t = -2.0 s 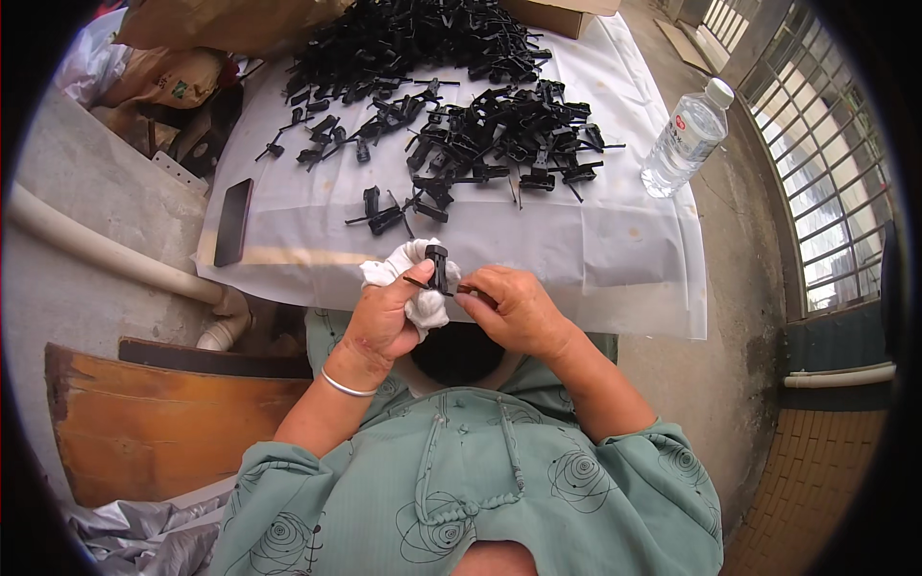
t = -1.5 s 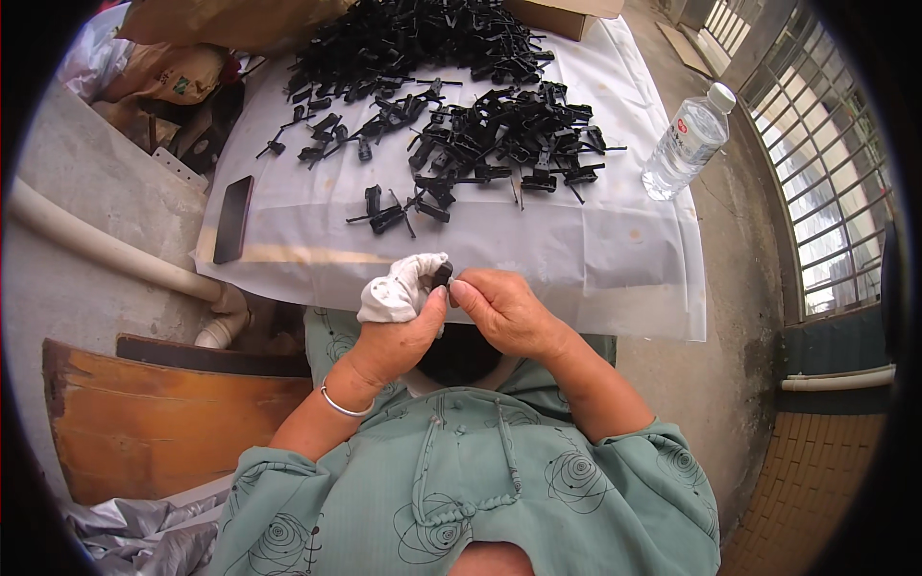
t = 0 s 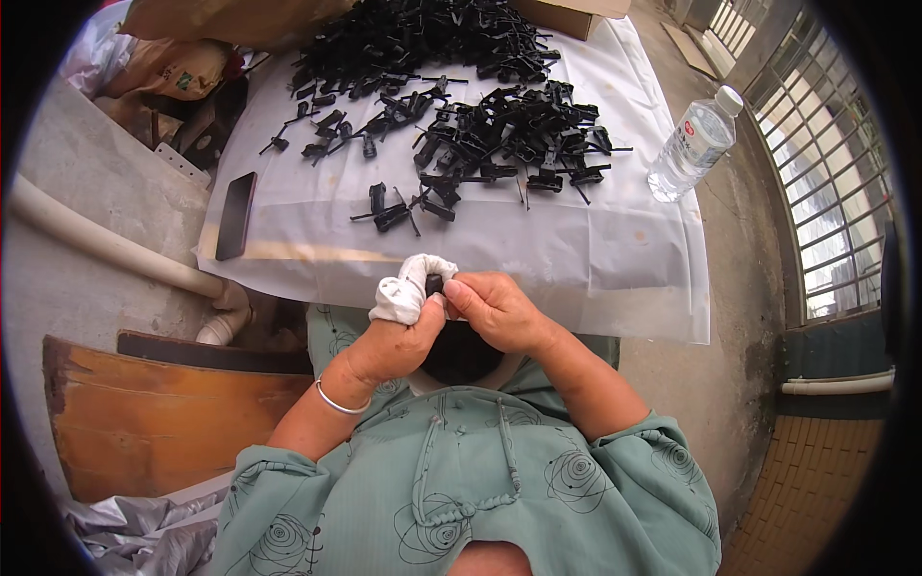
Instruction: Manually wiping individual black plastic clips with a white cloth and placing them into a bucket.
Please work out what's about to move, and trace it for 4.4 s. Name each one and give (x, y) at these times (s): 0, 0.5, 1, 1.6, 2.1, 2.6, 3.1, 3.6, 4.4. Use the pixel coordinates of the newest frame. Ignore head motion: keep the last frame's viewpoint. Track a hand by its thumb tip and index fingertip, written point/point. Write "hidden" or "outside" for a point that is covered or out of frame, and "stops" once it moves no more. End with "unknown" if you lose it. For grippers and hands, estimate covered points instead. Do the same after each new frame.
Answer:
white cloth: (405, 289) (398, 294) (408, 279) (399, 280) (388, 283) (388, 286) (394, 287) (386, 302) (397, 307)
small metal blade tool: (471, 267) (467, 250) (463, 235) hidden hidden hidden (460, 280) hidden hidden
black plastic clip: (438, 210) (438, 210) (432, 229) (427, 279) (431, 270) (426, 272) (424, 281) (411, 291) hidden
black plastic clip: (390, 217) (390, 217) (390, 217) (390, 217) (390, 217) (390, 217) (390, 217) (390, 217) (464, 309)
left hand: (436, 299)/(447, 275) (433, 297)/(437, 271) (421, 264)/(438, 263) (414, 258)/(432, 267) (434, 288)/(435, 263) (431, 281)/(426, 253) (431, 295)/(443, 268) (416, 302)/(418, 277) (441, 327)/(452, 309)
right hand: (446, 288)/(450, 311) (434, 284)/(443, 297) (459, 237)/(465, 222) (452, 278)/(434, 255) (443, 275)/(452, 284) (443, 277)/(442, 291) (443, 287)/(451, 285) (424, 287)/(435, 295) (458, 287)/(463, 295)

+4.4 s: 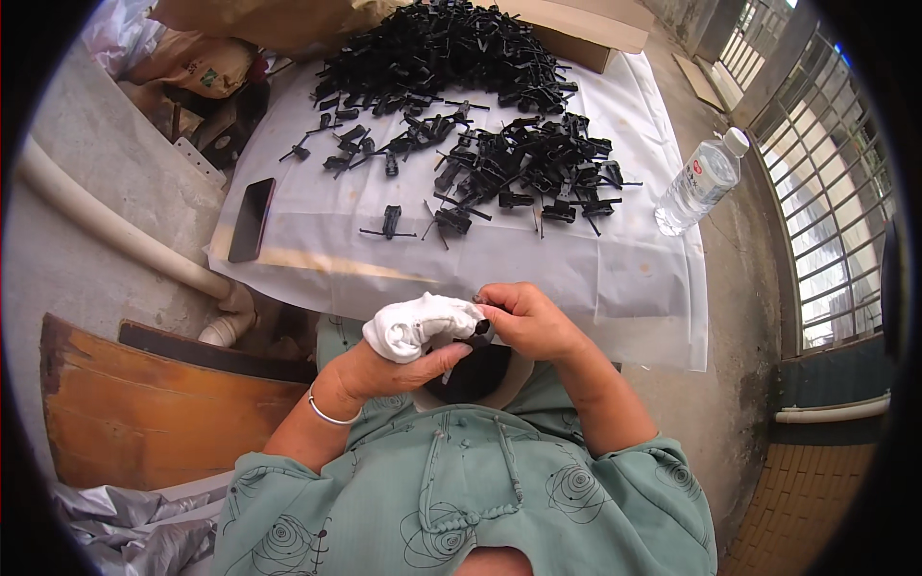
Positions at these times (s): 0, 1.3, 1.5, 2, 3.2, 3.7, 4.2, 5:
white cloth: (415, 323) (384, 292) (401, 303) (395, 301) (404, 288) (431, 246) (419, 250) (403, 274)
small metal blade tool: hidden (456, 303) (475, 306) hidden hidden hidden hidden (479, 289)
black plastic clip: (480, 328) (421, 281) (436, 300) (422, 303) hidden hidden hidden hidden
black plastic clip: (454, 217) (454, 217) (454, 217) (454, 217) (454, 217) (472, 239) (465, 241) (433, 266)
left hand: (456, 345)/(469, 328) (433, 293)/(427, 262) (435, 304)/(442, 275) (438, 314)/(444, 284) (451, 299)/(453, 264) (472, 256)/(474, 223) (464, 260)/(467, 228) (440, 276)/(447, 246)
right hand: (473, 307)/(476, 315) (456, 307)/(460, 309) (458, 307)/(458, 299) (457, 304)/(464, 312) (487, 224)/(500, 227) (476, 262)/(488, 271) (480, 248)/(485, 267) (472, 292)/(471, 284)

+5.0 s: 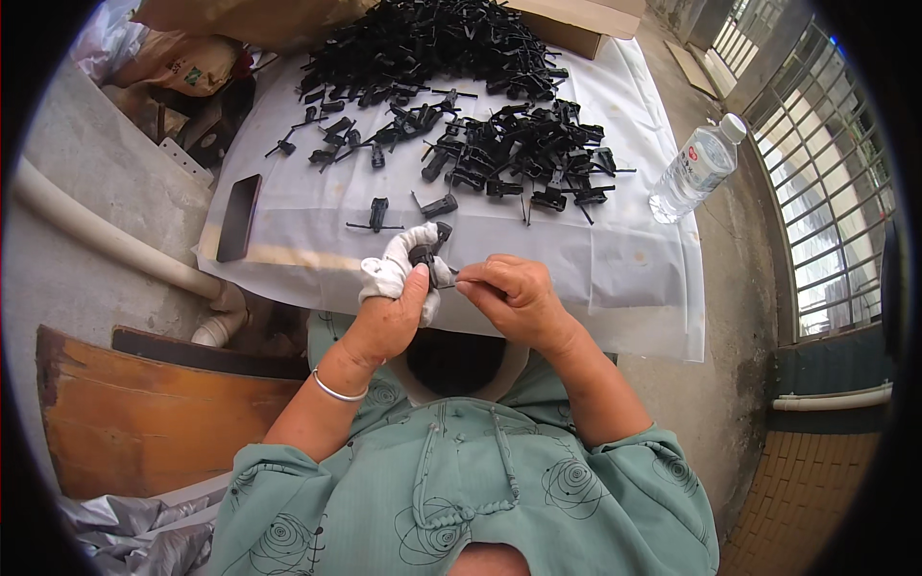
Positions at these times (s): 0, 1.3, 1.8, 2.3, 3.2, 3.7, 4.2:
white cloth: (392, 268) (398, 318) (392, 294) (388, 301) (394, 303) (395, 306) (375, 289)
small metal blade tool: (470, 282) hidden (455, 310) (459, 308) (466, 304) hidden hidden
black plastic clip: (422, 259) (434, 323) hidden hidden hidden hidden hidden
black plastic clip: (441, 233) (441, 233) (420, 280) (430, 286) (426, 294) (418, 295) hidden
left hand: (429, 269)/(436, 239) (440, 331)/(439, 291) (407, 273)/(419, 267) (433, 306)/(431, 278) (427, 306)/(434, 273) (422, 308)/(430, 284) (412, 286)/(419, 272)
right hand: (463, 285)/(461, 277) (452, 301)/(463, 305) (449, 312)/(454, 304) (439, 296)/(450, 306) (448, 309)/(448, 303) (424, 296)/(434, 312) (443, 237)/(455, 232)

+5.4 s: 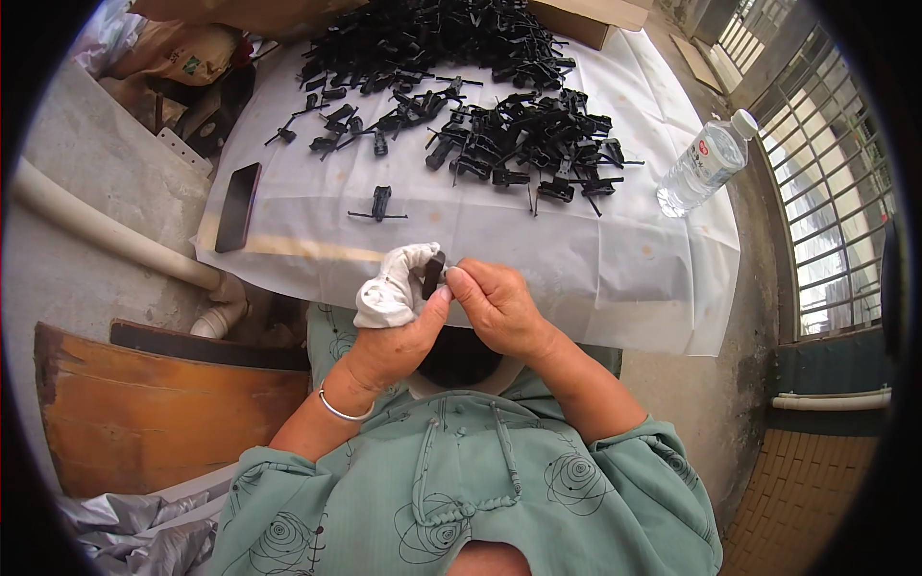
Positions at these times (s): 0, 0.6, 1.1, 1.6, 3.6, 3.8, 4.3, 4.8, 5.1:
white cloth: (390, 288) (396, 288) (391, 291) (337, 262) (415, 279) (421, 283) (441, 283) (426, 308) (412, 274)
small metal blade tool: hidden (464, 287) hidden hidden (486, 278) (490, 264) (498, 233) (505, 208) (508, 195)
black plastic clip: (380, 202) (380, 202) (380, 202) (384, 203) (457, 275) (462, 279) (482, 271) hidden hidden
black plastic clip: (434, 272) (426, 284) (414, 282) hidden hidden hidden hidden hidden hidden
bunch of black plastic clips: (524, 138) (524, 138) (524, 138) (524, 138) (524, 138) (524, 138) (524, 138) (526, 141) (472, 144)
left hand: (438, 284)/(433, 250) (431, 300)/(445, 270) (419, 298)/(429, 271) (379, 251)/(370, 228) (453, 292)/(463, 265) (453, 295)/(460, 268) (469, 291)/(476, 269) (463, 333)/(475, 308) (454, 275)/(453, 250)
right hand: (448, 278)/(454, 289) (439, 298)/(452, 290) (427, 283)/(438, 299) (409, 233)/(415, 227) (464, 281)/(473, 285) (467, 281)/(473, 291) (474, 283)/(483, 295) (582, 135)/(589, 139) (502, 191)/(509, 190)

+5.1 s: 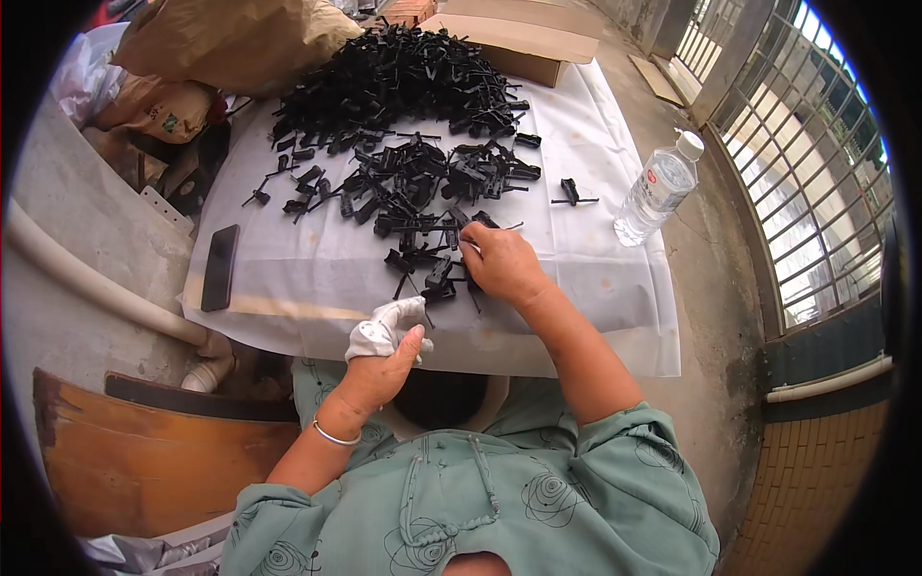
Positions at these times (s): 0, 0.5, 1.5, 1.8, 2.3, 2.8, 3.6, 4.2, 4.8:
white cloth: (383, 330) (389, 309) (400, 332) (400, 341) (408, 356) (410, 346) (405, 353) (412, 301) (414, 331)
small metal blade tool: (470, 246) hidden hidden (477, 311) (478, 325) (479, 336) (494, 313) hidden hidden
black plastic clip: hidden (442, 301) (453, 326) (450, 328) (449, 343) (442, 341) hidden hidden hidden
black plastic clip: hidden hidden (443, 304) (443, 304) (443, 304) (443, 304) (443, 304) (463, 305) (458, 327)
left hand: (422, 329)/(420, 304) (434, 306)/(430, 299) (452, 334)/(449, 314) (454, 346)/(452, 322) (452, 352)/(448, 328) (445, 349)/(452, 318) (452, 371)/(453, 334) (457, 300)/(459, 282) (454, 329)/(455, 300)
right hand: (463, 243)/(470, 240) (453, 338)/(436, 326) (456, 333)/(469, 330) (470, 320)/(479, 325) (454, 340)/(454, 363) (457, 346)/(462, 340) (480, 315)/(486, 315) (469, 329)/(472, 325) (456, 317)/(463, 333)

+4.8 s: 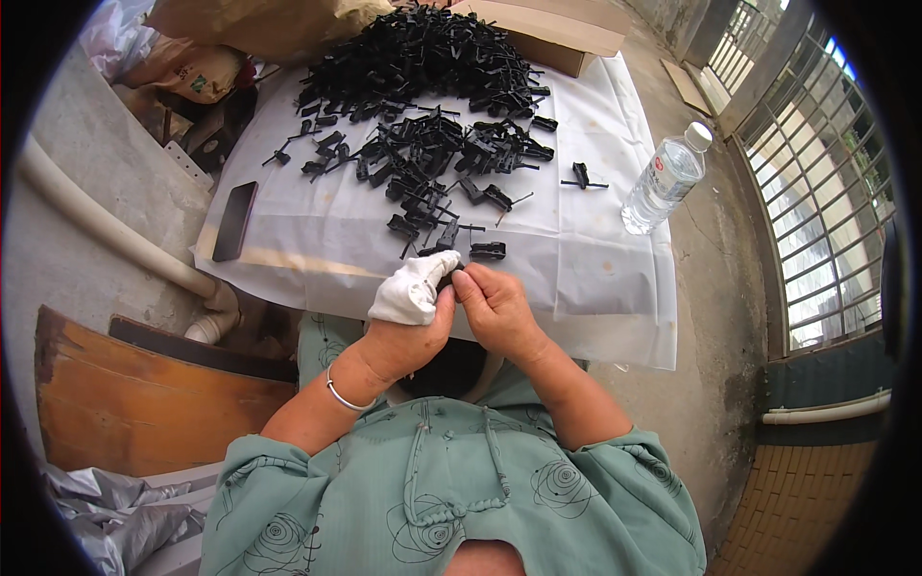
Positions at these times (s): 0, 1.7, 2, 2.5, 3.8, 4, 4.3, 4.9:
white cloth: (411, 288) (398, 295) (403, 284) (423, 271) (404, 286) (407, 300) (393, 316) (398, 288)
small metal blade tool: hidden hidden hidden hidden (469, 294) (467, 297) (463, 302) (455, 311)
black plastic clip: (488, 251) (488, 251) (491, 257) (471, 271) (432, 284) (435, 293) hidden hidden
black plastic clip: (448, 235) (448, 235) (448, 235) (448, 235) (448, 235) (448, 235) (448, 235) (442, 277)
left hand: (450, 290)/(453, 262) (439, 304)/(446, 286) (445, 285)/(449, 264) (459, 281)/(470, 259) (437, 297)/(451, 271) (435, 309)/(447, 285) (432, 326)/(435, 301) (440, 292)/(437, 268)
right hand: (454, 279)/(460, 296) (471, 284)/(481, 285) (480, 294)/(490, 294) (469, 279)/(480, 282) (450, 294)/(457, 297) (440, 305)/(450, 315) (446, 302)/(464, 311) (438, 320)/(459, 318)

